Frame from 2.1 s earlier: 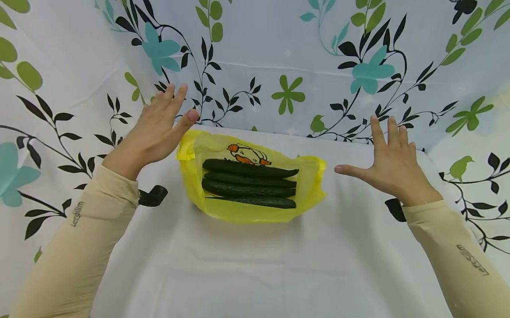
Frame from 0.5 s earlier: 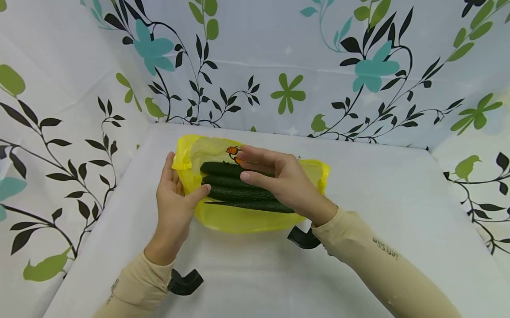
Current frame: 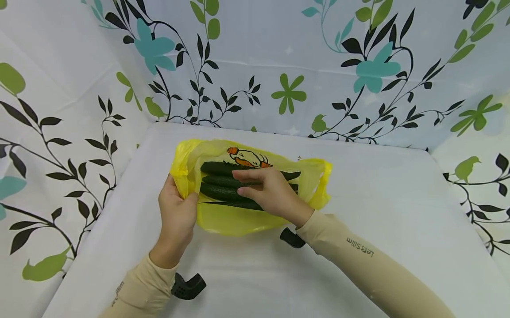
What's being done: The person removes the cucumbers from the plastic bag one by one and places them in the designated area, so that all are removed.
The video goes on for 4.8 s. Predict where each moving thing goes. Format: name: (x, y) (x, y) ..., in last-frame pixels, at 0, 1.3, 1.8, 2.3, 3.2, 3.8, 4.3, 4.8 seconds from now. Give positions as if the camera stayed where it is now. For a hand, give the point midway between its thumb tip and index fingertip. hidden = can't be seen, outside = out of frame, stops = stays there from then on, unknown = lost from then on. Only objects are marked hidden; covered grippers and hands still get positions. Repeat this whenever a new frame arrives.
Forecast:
dark green cucumber: (249, 206) (248, 207) (248, 208) (247, 207) (248, 209) (248, 205) (250, 200) (247, 195)
right hand: (231, 183) (248, 206) (250, 206) (250, 206) (250, 207) (249, 204) (251, 200) (252, 195)

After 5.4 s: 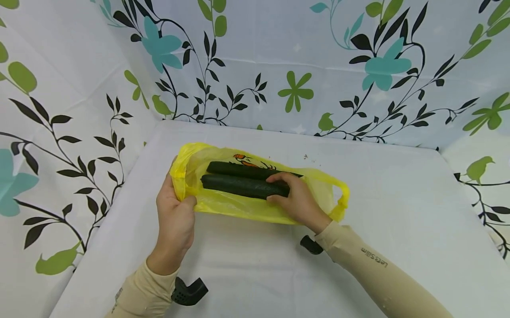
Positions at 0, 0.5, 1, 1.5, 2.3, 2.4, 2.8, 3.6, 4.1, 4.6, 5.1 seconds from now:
dark green cucumber: (249, 187) (249, 178) (249, 173) (256, 157) (339, 91) (348, 89) (377, 83) (416, 87) (387, 129) (383, 149) (371, 166)
left hand: (184, 177) (184, 176) (191, 180) (192, 182) (194, 183) (194, 183) (195, 184) (193, 183) stops
right hand: (263, 189) (264, 187) (264, 183) (265, 176) (315, 132) (325, 128) (351, 119) (392, 119) (390, 141) (387, 155) (379, 169)

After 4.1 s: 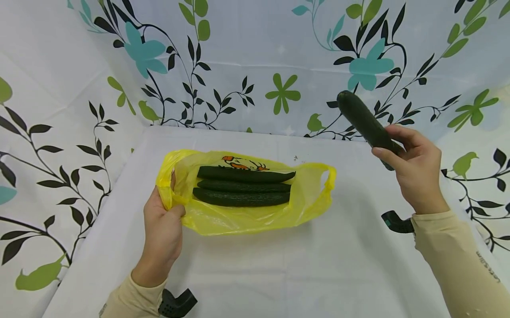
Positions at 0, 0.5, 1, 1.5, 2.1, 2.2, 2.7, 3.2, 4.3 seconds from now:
dark green cucumber: (370, 129) (369, 148) (359, 165) (357, 171) (356, 174) (356, 174) (357, 176) (359, 177) (361, 178)
right hand: (374, 140) (374, 154) (367, 168) (365, 173) (363, 176) (363, 176) (362, 177) (363, 179) (343, 134)

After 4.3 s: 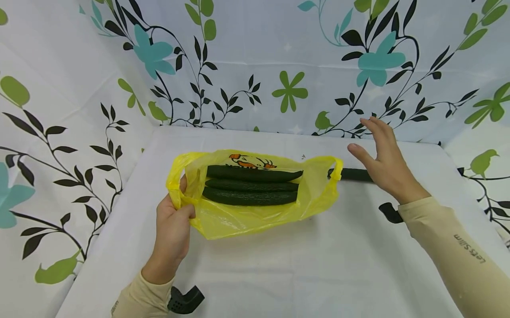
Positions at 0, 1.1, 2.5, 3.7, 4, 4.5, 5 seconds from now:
right hand: (351, 132) (262, 154) (246, 191) (247, 201) (250, 200) stops

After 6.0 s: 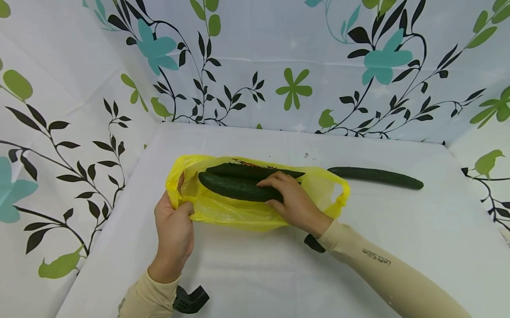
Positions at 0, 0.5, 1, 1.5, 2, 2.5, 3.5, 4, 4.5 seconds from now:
dark green cucumber: (247, 190) (242, 189) (238, 182) (263, 149) (330, 109) (389, 93) (445, 102) (399, 143) (385, 168)
right hand: (258, 194) (255, 195) (253, 195) (268, 181) (302, 152) (351, 127) (399, 142) (391, 164) (386, 175)

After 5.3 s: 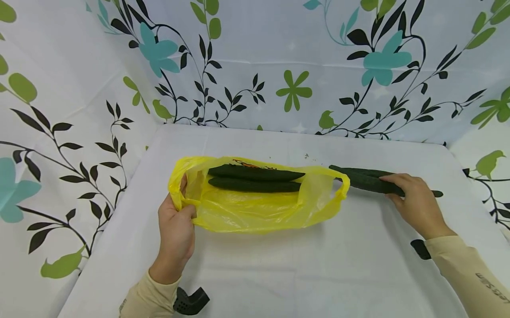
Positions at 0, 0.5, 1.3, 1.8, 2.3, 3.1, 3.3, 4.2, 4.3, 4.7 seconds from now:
dark green cucumber: (382, 185) (380, 186) (379, 187) (379, 187) (366, 185) stops
right hand: (380, 187) (378, 188) (376, 189) (376, 186) (366, 172) (326, 167) (306, 170) (245, 181) (243, 183) (242, 178)

